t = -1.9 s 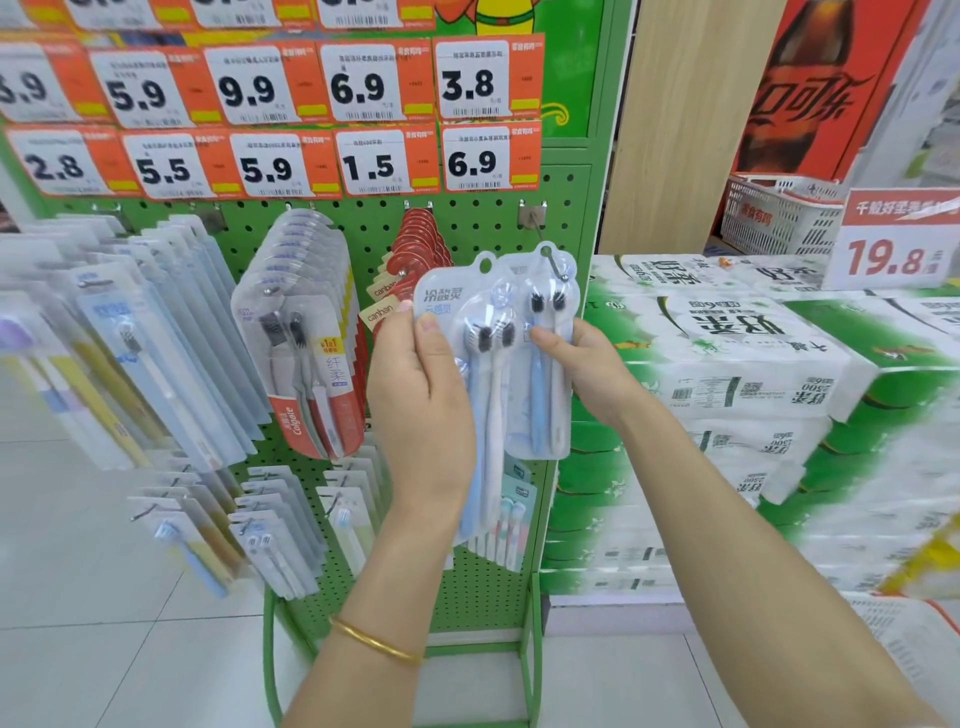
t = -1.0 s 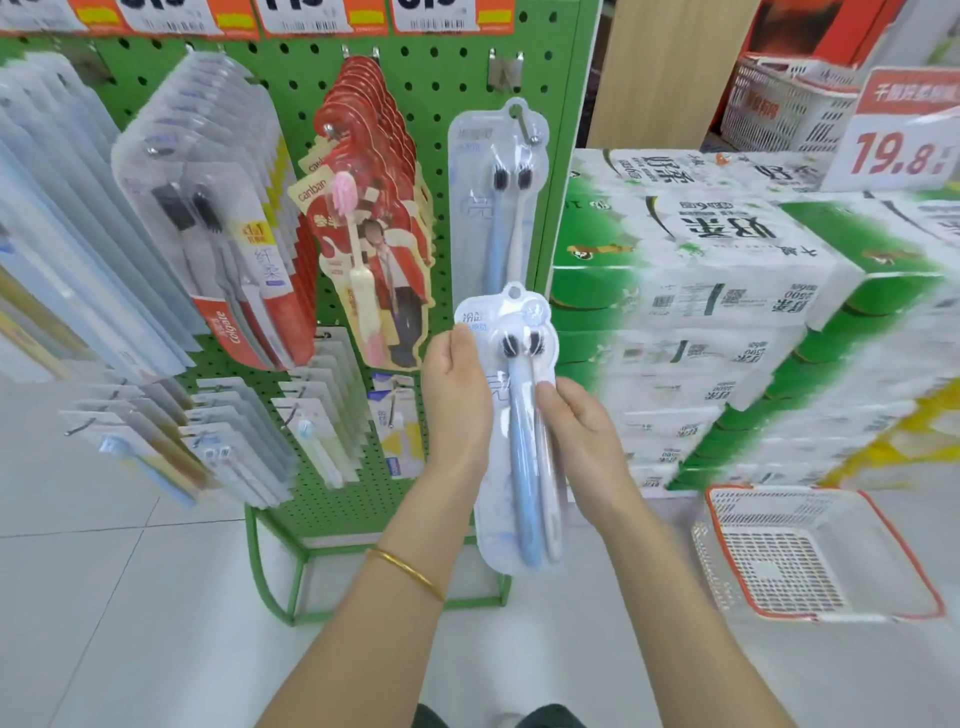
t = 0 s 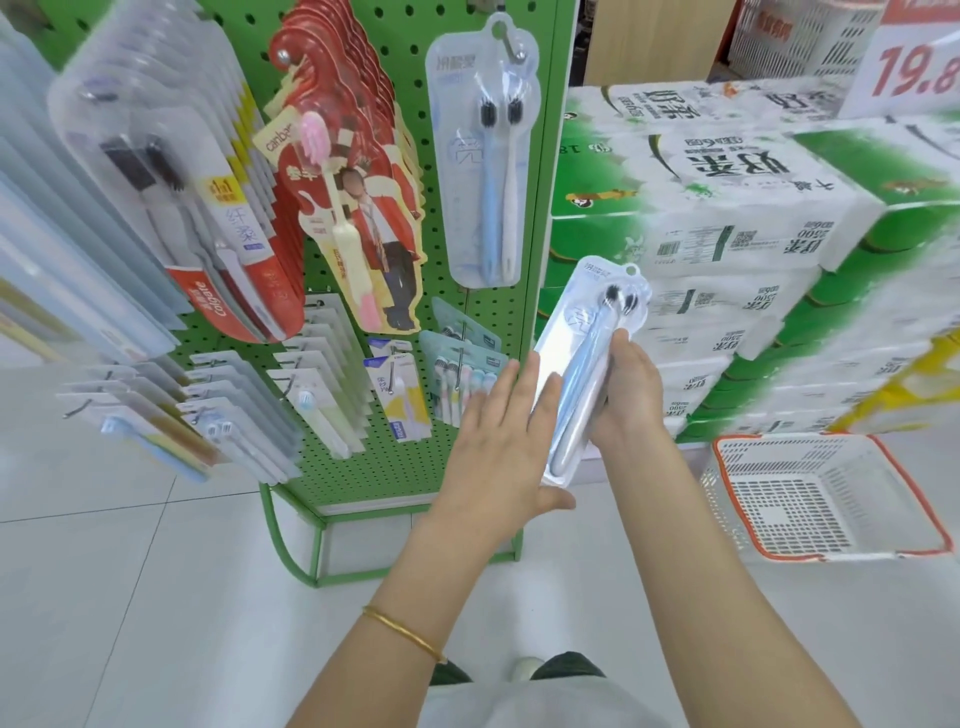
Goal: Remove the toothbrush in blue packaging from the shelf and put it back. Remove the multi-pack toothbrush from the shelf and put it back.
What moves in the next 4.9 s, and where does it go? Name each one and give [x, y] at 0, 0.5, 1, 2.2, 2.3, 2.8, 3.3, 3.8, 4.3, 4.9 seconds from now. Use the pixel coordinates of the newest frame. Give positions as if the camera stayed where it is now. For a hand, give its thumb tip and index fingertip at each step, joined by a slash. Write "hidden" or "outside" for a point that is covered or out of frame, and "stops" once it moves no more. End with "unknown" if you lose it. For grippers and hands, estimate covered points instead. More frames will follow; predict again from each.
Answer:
blue twin toothbrush pack: [583, 365] [583, 371] [585, 346] [566, 277] [560, 257] [519, 235] [505, 218] [496, 173] stops
left hand: [577, 486]/[555, 368] [538, 437]/[569, 370] [553, 407]/[535, 388] [548, 170]/[560, 177] [535, 136]/[544, 171] [478, 141]/[502, 116] [470, 145]/[441, 91] [480, 173]/[411, 98] [494, 190]/[431, 114] [480, 295]/[451, 241]
right hand: [612, 329]/[591, 333] [623, 317]/[596, 341] [606, 339]/[604, 331] [549, 328]/[562, 275] [532, 305]/[571, 256] [479, 251]/[546, 232] [467, 226]/[519, 213] [462, 184]/[507, 163] [457, 190]/[509, 171] [523, 293]/[555, 254]

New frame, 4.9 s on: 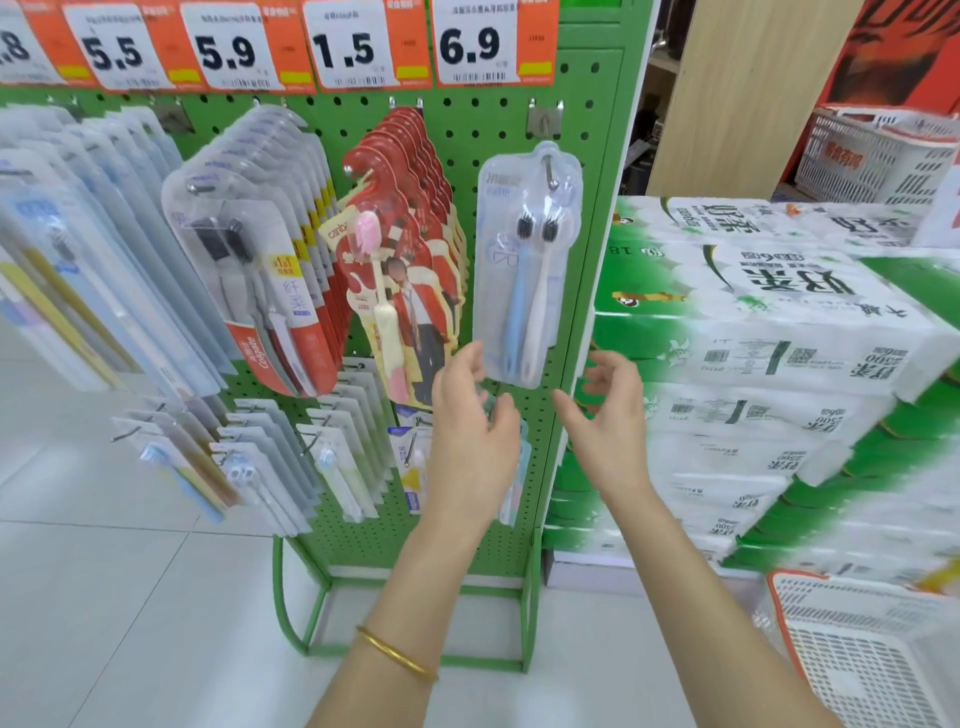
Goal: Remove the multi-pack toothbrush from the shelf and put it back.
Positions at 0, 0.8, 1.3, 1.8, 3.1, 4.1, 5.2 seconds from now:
teal five-toothbrush pack: [514, 480] [483, 491] [472, 538] [473, 565] [631, 529] [592, 540] [557, 602]
left hand: [503, 386]/[481, 331] [446, 484]/[444, 446] [416, 496]/[415, 464] [419, 486]/[411, 478] [651, 632]/[605, 520] [569, 530]/[570, 535] [524, 481]/[532, 477]
right hand: [551, 387]/[588, 353] [524, 459]/[514, 458] [521, 476]/[510, 481] [518, 476]/[501, 478] [681, 477]/[654, 490] [617, 511]/[602, 515] [534, 539]/[525, 549]

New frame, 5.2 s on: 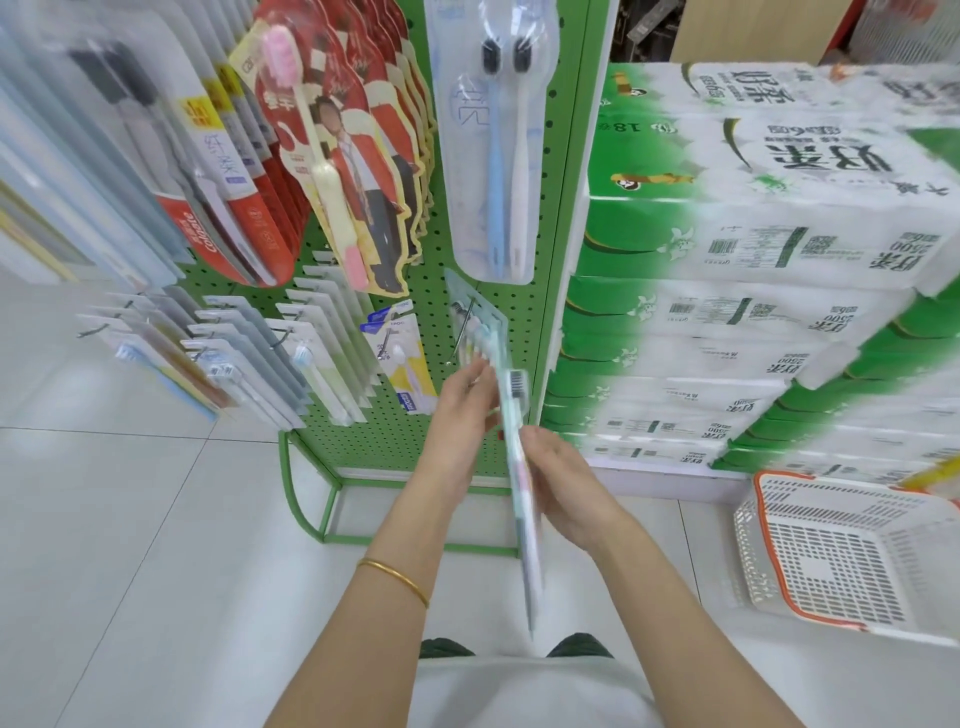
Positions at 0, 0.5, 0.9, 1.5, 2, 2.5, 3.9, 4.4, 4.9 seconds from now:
teal five-toothbrush pack: [521, 480] [445, 449] [447, 412] [452, 351] [445, 357] [443, 381] [408, 446] [419, 452] [445, 400]
teal five-toothbrush pack: [475, 323] [475, 323] [475, 323] [475, 323] [475, 323] [475, 323] [390, 454] [317, 426] [317, 440]
left hand: [497, 370]/[508, 367] [378, 394]/[388, 384] [394, 401]/[399, 380] [410, 397]/[414, 378] [407, 397]/[411, 379] [403, 408]/[408, 391] [393, 403]/[411, 402] [263, 395]/[289, 403] [258, 405]/[285, 420]
right hand: [503, 425]/[499, 437] [479, 423]/[488, 427] [481, 412]/[494, 418] [469, 396]/[523, 349] [478, 383]/[488, 356] [480, 401]/[480, 381] [460, 430]/[454, 421] [477, 427]/[465, 421] [497, 388]/[495, 394]

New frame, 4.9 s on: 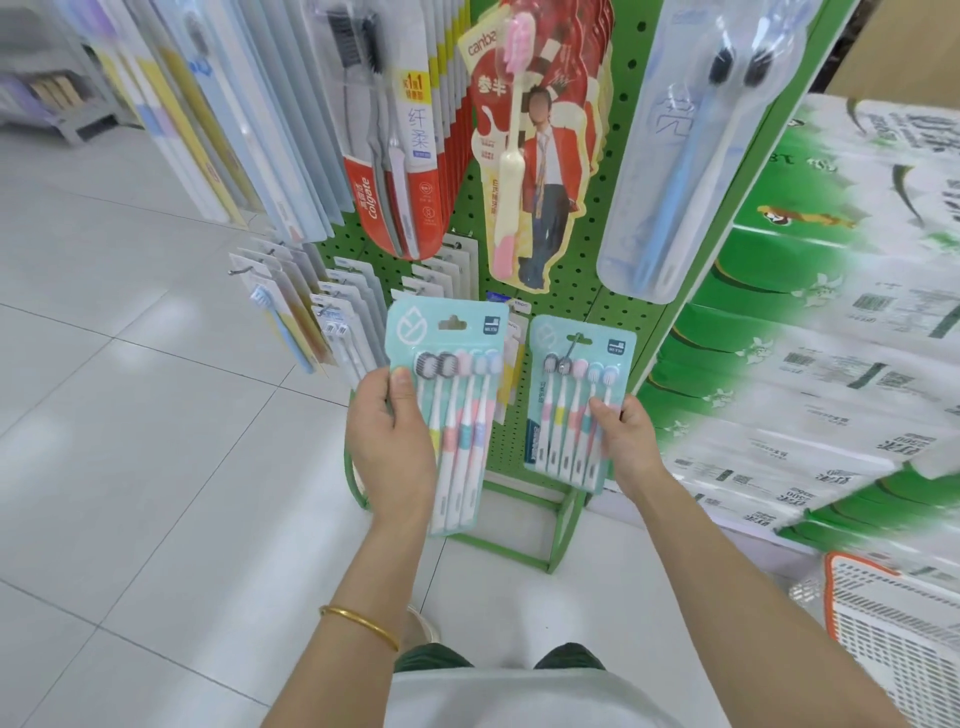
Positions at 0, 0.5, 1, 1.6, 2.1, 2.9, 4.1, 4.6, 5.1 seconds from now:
teal five-toothbrush pack: [574, 405] [593, 360] [614, 346] stops
teal five-toothbrush pack: [446, 416] [515, 447] [658, 470] [709, 454] [746, 446] [719, 437] [647, 463] [578, 452] [568, 424]
left hand: [391, 370]/[412, 390] [459, 389]/[472, 411] [594, 380]/[607, 404] [700, 449]/[657, 387] [656, 547]/[702, 466] [657, 442]/[618, 401] [620, 353]/[617, 358] [544, 392]/[551, 397] [520, 407]/[530, 393]
right hand: [595, 402]/[592, 407] [617, 380]/[628, 369] [725, 432]/[664, 435] [735, 429]/[715, 427] [785, 436]/[761, 423] [732, 433]/[723, 415] [635, 432]/[598, 437] [606, 443]/[609, 443] [594, 427]/[598, 439]

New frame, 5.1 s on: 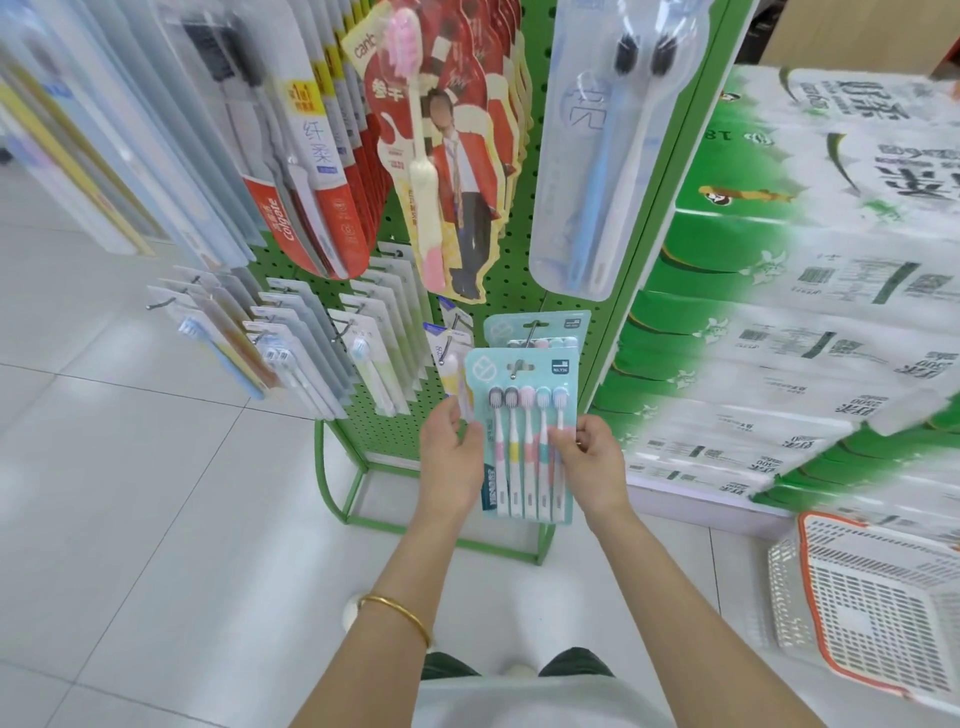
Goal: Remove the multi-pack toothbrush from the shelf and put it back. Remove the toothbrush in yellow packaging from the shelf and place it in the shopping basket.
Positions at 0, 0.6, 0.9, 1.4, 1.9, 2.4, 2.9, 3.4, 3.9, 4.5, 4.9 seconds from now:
teal five-toothbrush pack: [523, 435] [543, 360] [537, 378] [512, 359] stops
yellow and white toothbrush pack: [450, 365] [450, 365] [450, 365] [450, 365] [450, 365] [437, 386] [399, 444] [434, 473] [488, 437] [459, 449] [414, 477]
left hand: [475, 421]/[482, 407] [471, 421]/[456, 392] [477, 417]/[463, 390] [456, 427]/[443, 400] [392, 392]/[399, 366] [364, 399]/[378, 376] [384, 394]/[400, 395] [451, 437]/[455, 420] [468, 513]/[468, 426] [460, 478]/[471, 480] [440, 380]/[445, 381]
right hand: [555, 430]/[560, 442] [572, 366]/[578, 372] [564, 378]/[567, 384] [573, 389]/[589, 383] [442, 406]/[491, 382] [455, 389]/[447, 404] [435, 423]/[420, 426] [464, 428]/[472, 462] [524, 415]/[518, 447] [504, 430]/[501, 423] [456, 445]/[450, 435]

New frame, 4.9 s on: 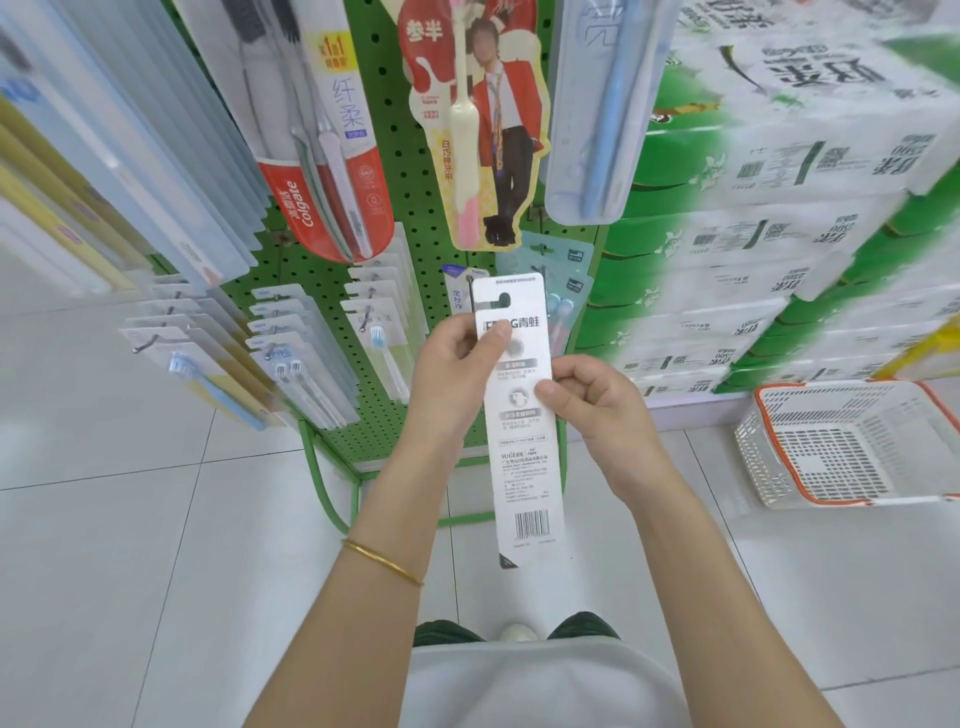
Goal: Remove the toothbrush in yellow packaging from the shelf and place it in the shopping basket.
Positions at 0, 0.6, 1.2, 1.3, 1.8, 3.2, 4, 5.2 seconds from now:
yellow and white toothbrush pack: [519, 420] [506, 415] [500, 411] [499, 403] [485, 367] [472, 348] stops
yellow and white toothbrush pack: [461, 290] [461, 290] [461, 290] [461, 290] [461, 290] [453, 282] [429, 402] [611, 357]
left hand: [507, 326]/[509, 328] [477, 318]/[496, 316] [435, 347]/[454, 337] [428, 349]/[443, 337] [408, 335]/[419, 318] [414, 298]/[422, 287] [389, 345]/[397, 350] [599, 460]/[589, 379]
right hand: [538, 384]/[531, 376] [526, 388]/[515, 402] [473, 430]/[494, 403] [474, 417]/[506, 395] [460, 380]/[503, 378] [468, 410]/[499, 383] [470, 409]/[488, 383] [641, 337]/[641, 347]

